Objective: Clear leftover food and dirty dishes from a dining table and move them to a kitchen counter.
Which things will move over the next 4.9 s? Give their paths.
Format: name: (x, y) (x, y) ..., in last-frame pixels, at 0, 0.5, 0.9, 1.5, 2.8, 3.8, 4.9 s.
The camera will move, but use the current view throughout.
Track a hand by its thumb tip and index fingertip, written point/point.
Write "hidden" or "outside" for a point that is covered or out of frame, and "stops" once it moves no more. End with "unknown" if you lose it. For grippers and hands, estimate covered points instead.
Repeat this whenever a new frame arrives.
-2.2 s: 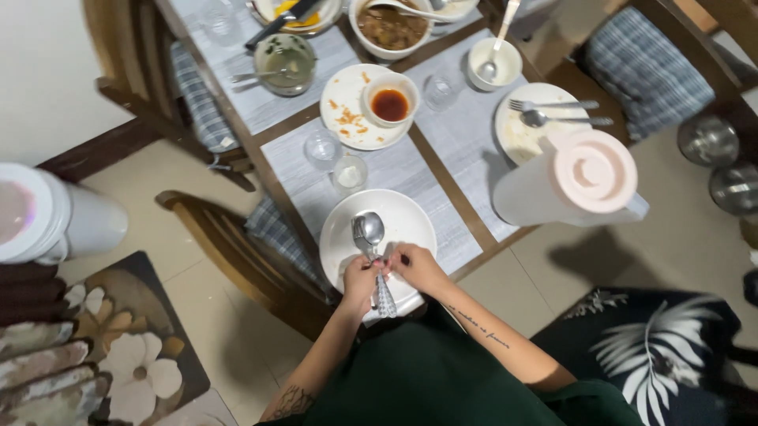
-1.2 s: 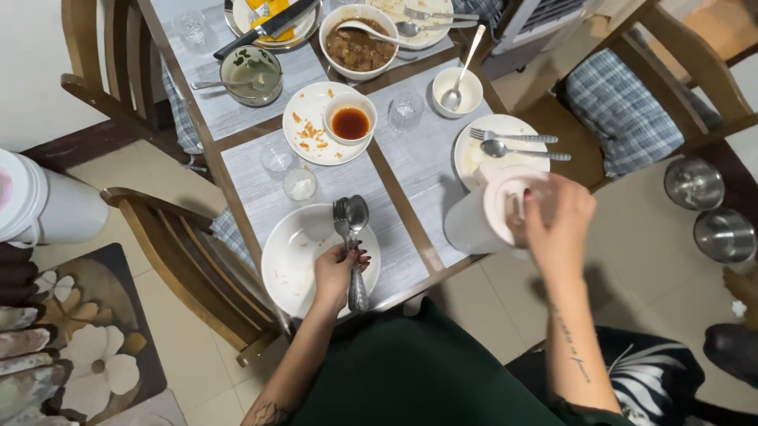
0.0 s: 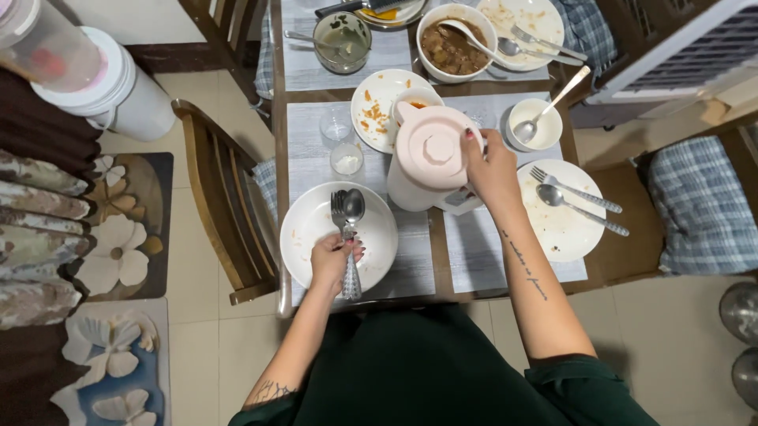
plastic pitcher with pink lid: (431, 160) (415, 146) stops
bunch of spoons and forks with patterned handles: (349, 234) (349, 238) (386, 241) (492, 236) (332, 235) stops
white plate with dark crumbs: (557, 211) (557, 211) (557, 211) (557, 211) (547, 202) (393, 265) (326, 229)
left hand: (353, 242)/(355, 237) (347, 244)/(352, 241) (380, 249)/(385, 245) (481, 253)/(483, 247) (511, 236)/(491, 212) (355, 282)/(342, 260) (288, 237)/(267, 219)
right hand: (470, 136)/(477, 134) (477, 236)/(471, 237) (376, 263)/(377, 251) (497, 260)/(495, 255) (583, 170)/(582, 166) (438, 236)/(442, 232) (362, 211)/(374, 205)

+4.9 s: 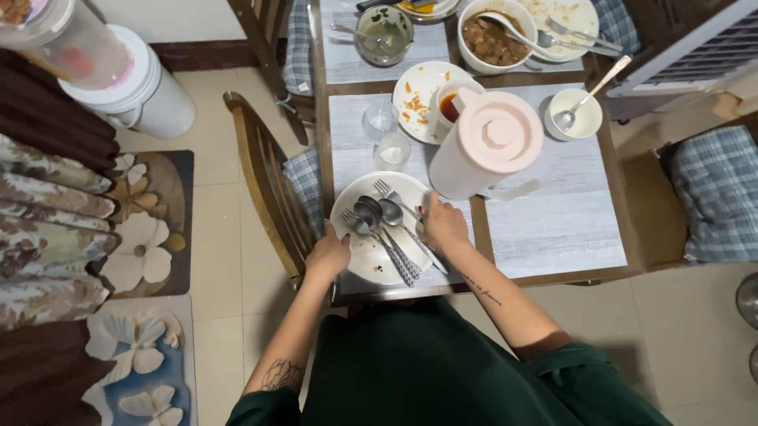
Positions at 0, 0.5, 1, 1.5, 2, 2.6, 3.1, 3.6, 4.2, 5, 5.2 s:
plastic pitcher with pink lid: (487, 144) (487, 144) (482, 141) (636, 144) (654, 152) stops
white plate with orange food scraps: (429, 102) (429, 102) (429, 102) (429, 102) (429, 102) (459, 106) (460, 116) (475, 170) (473, 179) stops
small white bowl of red sauce: (454, 104) (454, 104) (454, 104) (454, 104) (454, 104) (454, 104) (454, 104) (454, 104) (490, 186) (547, 210) (555, 208)
left hand: (347, 236)/(323, 218) (393, 188)/(384, 169) (430, 145)/(439, 138) (591, 148)/(578, 141) (586, 152)/(580, 145) (461, 169)/(442, 151) (466, 173)/(449, 151) (486, 219)/(478, 205) (477, 177)/(478, 173) (544, 196)/(535, 195) (544, 194)/(531, 188)
right hand: (424, 210)/(435, 204) (477, 209)/(483, 206) (509, 181)/(504, 168) (655, 183)/(650, 174) (643, 201)/(653, 188) (489, 143)/(488, 137) (486, 147)/(487, 128) (506, 201)/(507, 182) (541, 204)/(530, 170) (594, 230)/(582, 201) (593, 217)/(601, 188)

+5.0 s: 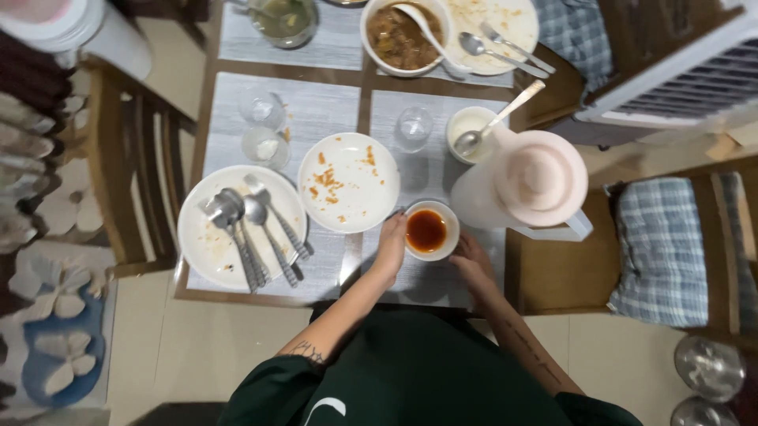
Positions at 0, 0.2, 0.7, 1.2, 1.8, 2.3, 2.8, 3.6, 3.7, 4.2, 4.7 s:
bunch of spoons and forks with patterned handles: (238, 232) (238, 232) (238, 232) (242, 238) (245, 247) (319, 212) (349, 194) (249, 235) stops
white plate with orange food scraps: (347, 182) (347, 182) (347, 182) (347, 182) (347, 182) (347, 182) (347, 182) (350, 182) (352, 181) (338, 180) (247, 229)
left hand: (399, 217)/(402, 213) (392, 216)/(394, 206) (297, 238)/(288, 227) (249, 258)/(242, 256) (252, 257)/(250, 257) (323, 228)/(323, 221) (351, 207)/(343, 210) (321, 146)/(313, 155) (320, 144)/(313, 152) (286, 142)/(296, 151) (173, 210)/(194, 211)
right hand: (451, 262)/(452, 228) (443, 249)/(460, 218) (332, 245)/(323, 233) (266, 246)/(267, 231) (256, 258)/(254, 254) (333, 238)/(326, 220) (361, 215)/(356, 206) (382, 179)/(391, 168) (385, 180)/(394, 167) (383, 178)/(390, 151) (292, 210)/(289, 184)

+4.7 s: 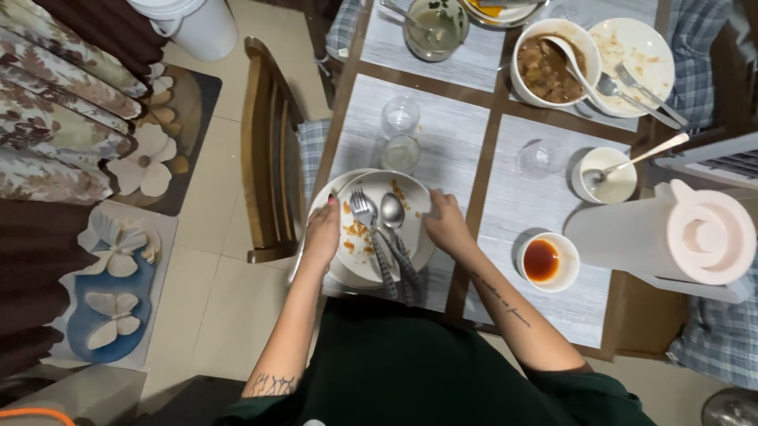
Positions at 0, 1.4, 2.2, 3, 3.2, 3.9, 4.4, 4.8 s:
clear drinking glass: (540, 159) (540, 159) (540, 159) (540, 159) (539, 151) (504, 167) (455, 167) (458, 156)
left hand: (333, 200)/(336, 202) (355, 204)/(337, 192) (579, 177)/(572, 173) (558, 173)/(534, 146) (556, 171)/(538, 130) (474, 179)/(466, 163) (402, 192)/(403, 177) (434, 196)/(430, 183)
right hand: (432, 217)/(430, 190) (411, 217)/(419, 194) (587, 203)/(589, 185) (570, 195)/(588, 167) (552, 184)/(576, 156) (499, 175)/(534, 150) (438, 180)/(470, 150) (471, 188)/(507, 161)

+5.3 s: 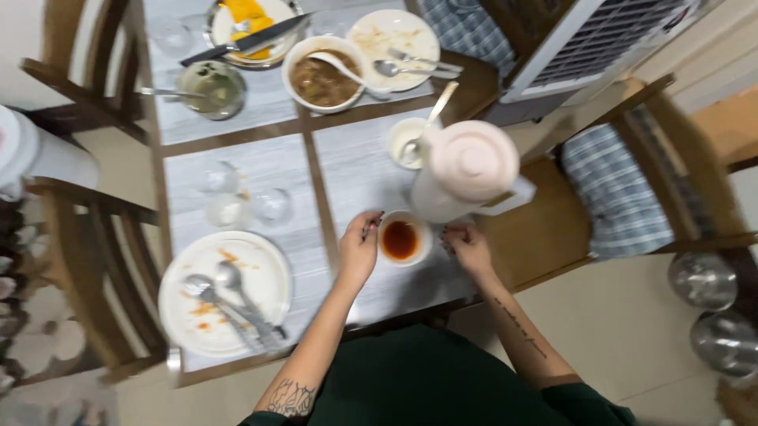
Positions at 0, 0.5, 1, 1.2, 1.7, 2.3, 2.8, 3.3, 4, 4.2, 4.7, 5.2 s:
plastic pitcher with pink lid: (464, 172) (465, 173) (394, 147) (339, 153) (314, 138) (317, 132) stops
long spoon with gold handle: (429, 122) (429, 122) (429, 122) (429, 122) (429, 122) (433, 129) (435, 116) (415, 66) (426, 61) stops
white plate with rice remains: (393, 51) (393, 51) (393, 51) (393, 51) (393, 51) (393, 51) (393, 51) (393, 51) (393, 48) (391, 55) (404, 52) (469, 86)
left hand: (373, 226)/(377, 214) (420, 187)/(418, 173) (344, 191)/(345, 168) (297, 186)/(298, 165) (279, 194)/(279, 182) (413, 159)/(416, 156) (438, 131)/(445, 122) (410, 82)/(418, 77) (375, 89)/(363, 110) (383, 91)/(369, 96) (398, 96)/(382, 93) (454, 136)/(438, 130)
right hand: (446, 234)/(445, 227) (484, 203)/(477, 201) (434, 183)/(429, 180) (381, 187)/(375, 185) (361, 184)/(356, 165) (447, 118)/(438, 110) (455, 111)/(447, 105) (433, 76)/(420, 69) (433, 41)/(432, 32) (427, 51)/(422, 43) (445, 55)/(439, 42) (516, 88)/(508, 73)

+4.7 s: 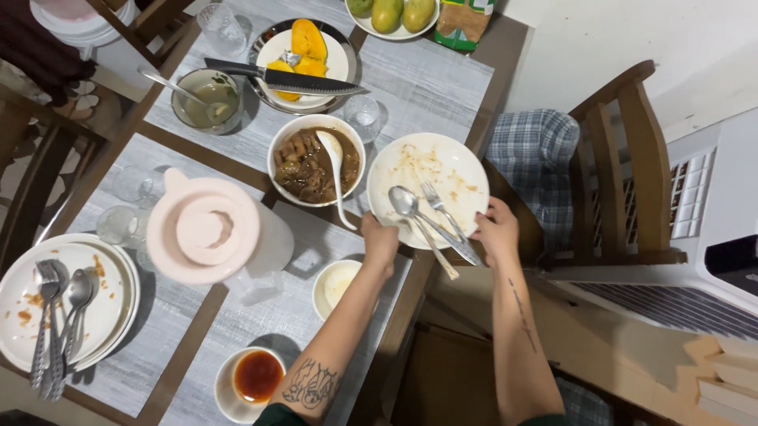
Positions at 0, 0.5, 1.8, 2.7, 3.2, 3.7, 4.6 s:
long spoon with gold handle: (428, 239) (428, 239) (428, 239) (428, 239) (219, 381) (143, 325) hidden
white plate with rice remains: (428, 191) (444, 290) (181, 389) (213, 360) (232, 360) stops
steel spoon and fork pair: (438, 221) (438, 221) (438, 221) (438, 221) (256, 362) (188, 302) hidden
left hand: (391, 228)/(382, 211) (388, 332)/(385, 306) outside/(144, 406) (169, 377)/(174, 354) (196, 403)/(201, 408) (101, 371)/(120, 364) (89, 350)/(97, 351)
right hand: (476, 216)/(480, 198) (504, 324)/(510, 298) (242, 409)/(251, 386) (250, 399)/(267, 386) outside (103, 381)/(97, 391) (61, 360)/(100, 351)

